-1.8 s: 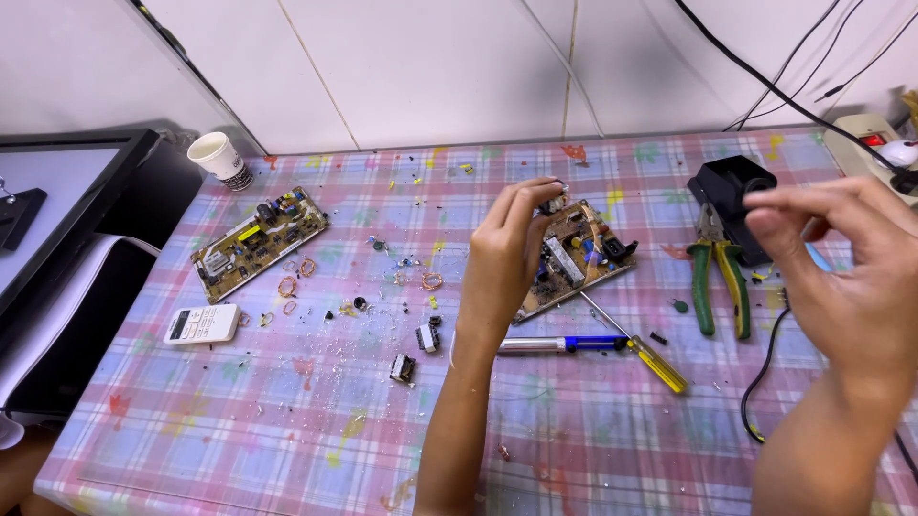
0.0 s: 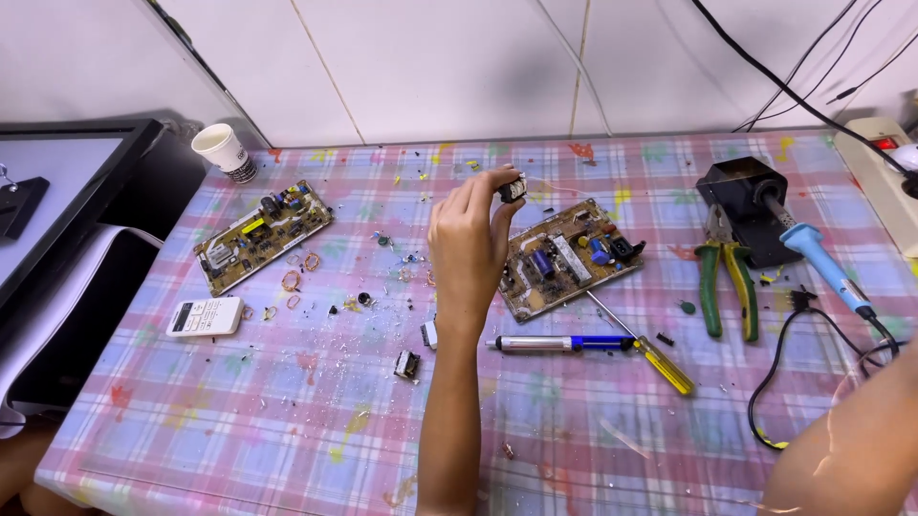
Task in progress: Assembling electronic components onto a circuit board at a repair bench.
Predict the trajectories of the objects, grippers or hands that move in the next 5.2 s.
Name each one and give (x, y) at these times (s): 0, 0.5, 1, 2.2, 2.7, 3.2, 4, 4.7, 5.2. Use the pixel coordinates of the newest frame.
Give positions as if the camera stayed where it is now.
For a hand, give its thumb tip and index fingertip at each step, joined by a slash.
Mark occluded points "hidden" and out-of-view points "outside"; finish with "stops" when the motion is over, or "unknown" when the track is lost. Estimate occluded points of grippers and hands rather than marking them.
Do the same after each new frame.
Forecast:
small black transformer with copper winding: (512, 189) (526, 195) (585, 203) (591, 203) (595, 209) (605, 219) (610, 233) (619, 244) (606, 237)
thin copper wire strand: hidden hidden hidden hidden hidden hidden (625, 221) (635, 219) (636, 202)
left hand: (521, 202)/(514, 180) (528, 202)/(528, 184) (573, 213)/(586, 196) (575, 215)/(586, 202) (582, 218)/(592, 207) (604, 231)/(602, 213) (611, 247)/(614, 214) (615, 255)/(620, 229) (605, 251)/(612, 225)

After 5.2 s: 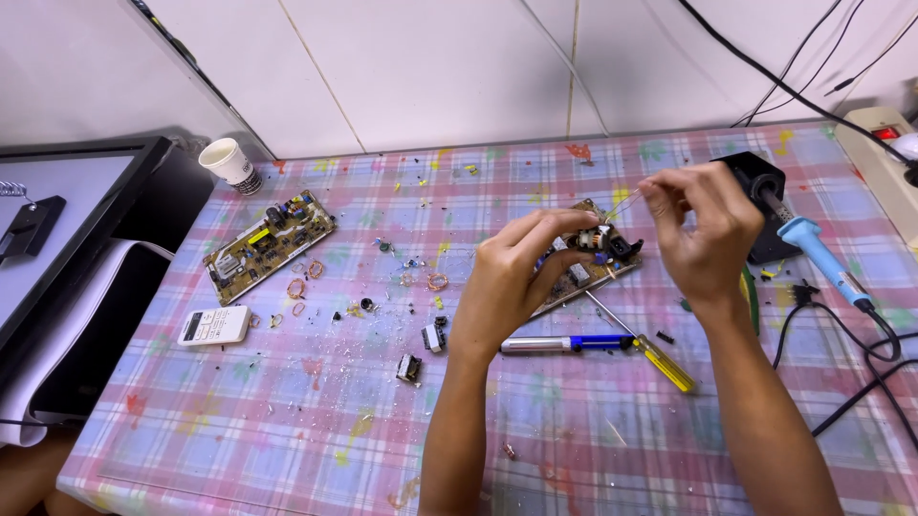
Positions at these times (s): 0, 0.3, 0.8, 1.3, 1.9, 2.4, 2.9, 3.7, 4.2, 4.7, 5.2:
small black transformer with copper winding: (592, 238) (594, 231) (573, 237) (562, 222) (582, 228) (574, 228) (552, 219) (590, 231) (557, 216) (589, 228) (584, 229)
thin copper wire strand: (625, 202) (620, 216) (643, 190) (584, 183) (597, 219) (611, 201) (621, 188) (587, 279) (554, 193) hidden hidden
left hand: (592, 251)/(598, 225) (586, 243)/(591, 217) (572, 248)/(569, 224) (560, 233)/(563, 212) (578, 240)/(580, 218) (566, 237)/(575, 217) (545, 230)/(549, 210) (586, 245)/(584, 220) (549, 231)/(555, 205) (580, 241)/(586, 218) (579, 238)/(588, 214)
right hand: (638, 180)/(646, 187) (635, 200)/(602, 214) (680, 163)/(680, 169) (643, 192)/(678, 151) (597, 217)/(600, 213) (596, 233)/(597, 207) (650, 221)/(666, 213) (605, 220)/(601, 204) (640, 249)/(634, 226) (606, 225)/(607, 204) (601, 230)/(600, 220)

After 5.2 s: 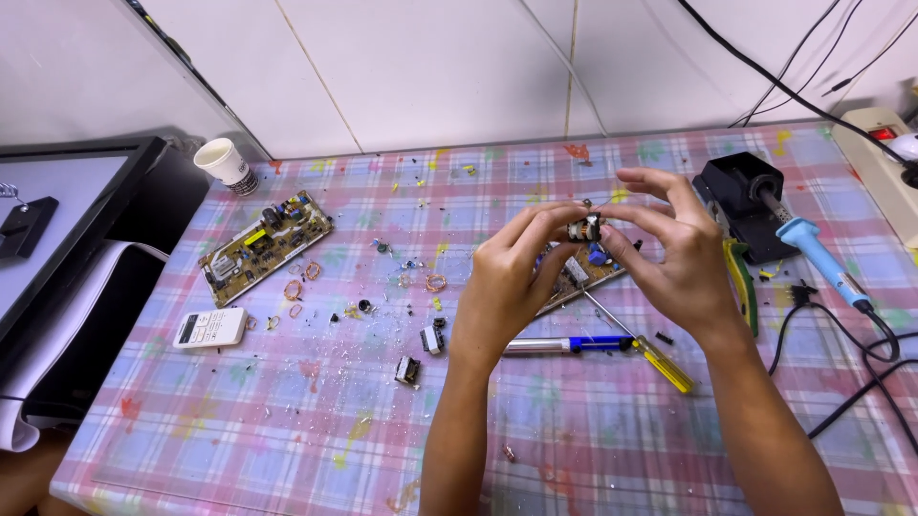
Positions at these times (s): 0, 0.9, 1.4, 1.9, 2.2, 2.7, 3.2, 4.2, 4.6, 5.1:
small black transformer with copper winding: (584, 229) (589, 227) (582, 220) (520, 196) (566, 213) (588, 219) (595, 228) (589, 219) (594, 219) (568, 209)
thin copper wire strand: hidden (491, 319) (620, 210) (543, 170) hidden hidden hidden hidden hidden (597, 226)
left hand: (578, 238)/(588, 214) (585, 241)/(589, 210) (575, 230)/(578, 210) (523, 211)/(517, 187) (558, 225)/(564, 202) (590, 233)/(586, 208) (594, 238)/(596, 213) (578, 229)/(590, 214) (579, 227)/(595, 210) (562, 221)/(567, 203)
right hand: (601, 230)/(599, 220) (604, 223)/(608, 223) (635, 199)/(640, 203) (755, 157)/(758, 157) (712, 177)/(762, 127) (605, 214)/(605, 198) (611, 216)/(607, 214) (597, 232)/(603, 231) (600, 241)/(610, 242) (614, 250)/(609, 242)

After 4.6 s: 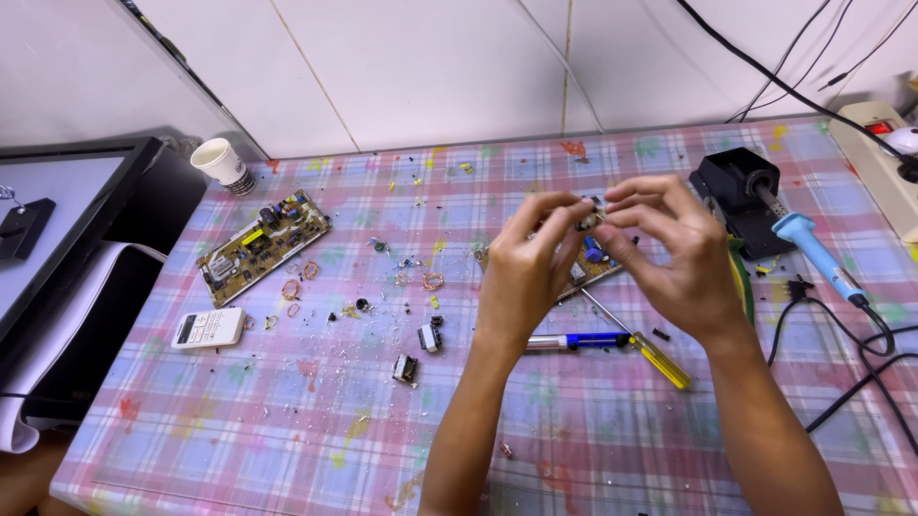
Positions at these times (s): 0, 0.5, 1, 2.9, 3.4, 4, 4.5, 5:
small black transformer with copper winding: (590, 215) (564, 205) (570, 213) (550, 233) (518, 236) (557, 220) (562, 213) (590, 219)
thin copper wire strand: hidden (592, 222) hidden (647, 227) (702, 206) (578, 184) (773, 372) (767, 428)
left hand: (575, 223)/(590, 206) (557, 217)/(562, 199) (550, 222)/(568, 207) (550, 252)/(551, 230) (519, 253)/(522, 230) (554, 234)/(563, 215) (557, 220)/(562, 202) (582, 230)/(592, 226)
right hand: (596, 237)/(605, 238) (609, 246)/(604, 238) (600, 271)/(590, 247) (670, 257)/(673, 221) (829, 193)/(825, 201) (698, 206)/(709, 188) (582, 234)/(578, 224) (606, 233)/(611, 208)

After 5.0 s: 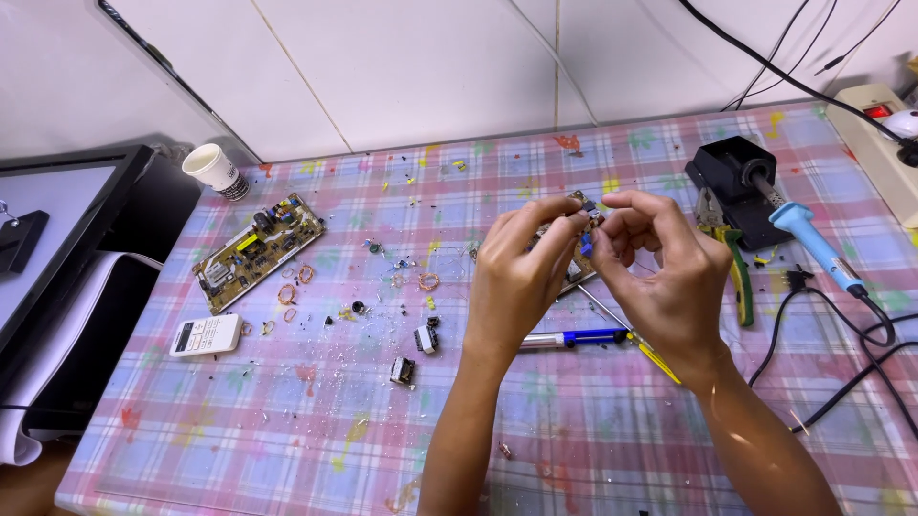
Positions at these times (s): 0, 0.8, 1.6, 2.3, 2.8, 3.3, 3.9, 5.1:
small black transformer with copper winding: (582, 214) (580, 208) (544, 199) (586, 226) (591, 234) (614, 249) (597, 243) (552, 239)
thin copper wire strand: (767, 423) (792, 402) (808, 361) hidden hidden (630, 204) (621, 202) (634, 184)
left hand: (574, 225)/(584, 221) (564, 215)/(575, 214) (536, 208)/(546, 205) (580, 235)/(581, 245) (578, 241)/(584, 228) (598, 255)/(615, 237) (586, 247)/(600, 229) (552, 247)/(552, 223)
right hand: (598, 228)/(603, 202) (591, 221)/(594, 196) (607, 209)/(607, 188) (604, 217)/(604, 209) (615, 221)/(606, 212) (625, 191)/(624, 192) (610, 219)/(602, 225) (691, 151)/(685, 159)

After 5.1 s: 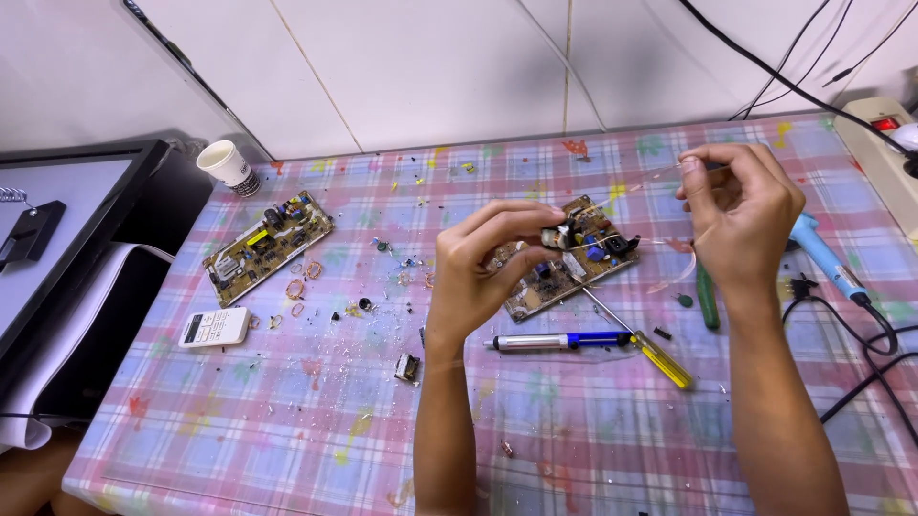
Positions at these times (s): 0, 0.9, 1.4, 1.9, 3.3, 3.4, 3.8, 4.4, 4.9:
small black transformer with copper winding: (558, 236) (549, 212) (502, 193) (516, 201) (559, 229) (558, 229) (578, 249) (538, 212) (577, 235)
thin copper wire strand: (638, 186) (536, 94) (535, 96) (534, 98) (773, 315) (674, 419) (569, 300) (567, 147) (595, 174)
left hand: (557, 244)/(558, 220) (545, 229)/(550, 211) (506, 203)/(498, 190) (514, 213)/(523, 204) (563, 248)/(556, 228) (562, 245)/(555, 225) (581, 271)/(569, 234) (549, 232)/(528, 207) (584, 259)/(567, 224)
right hand: (695, 154)/(689, 163) (619, 253)/(608, 248) unknown

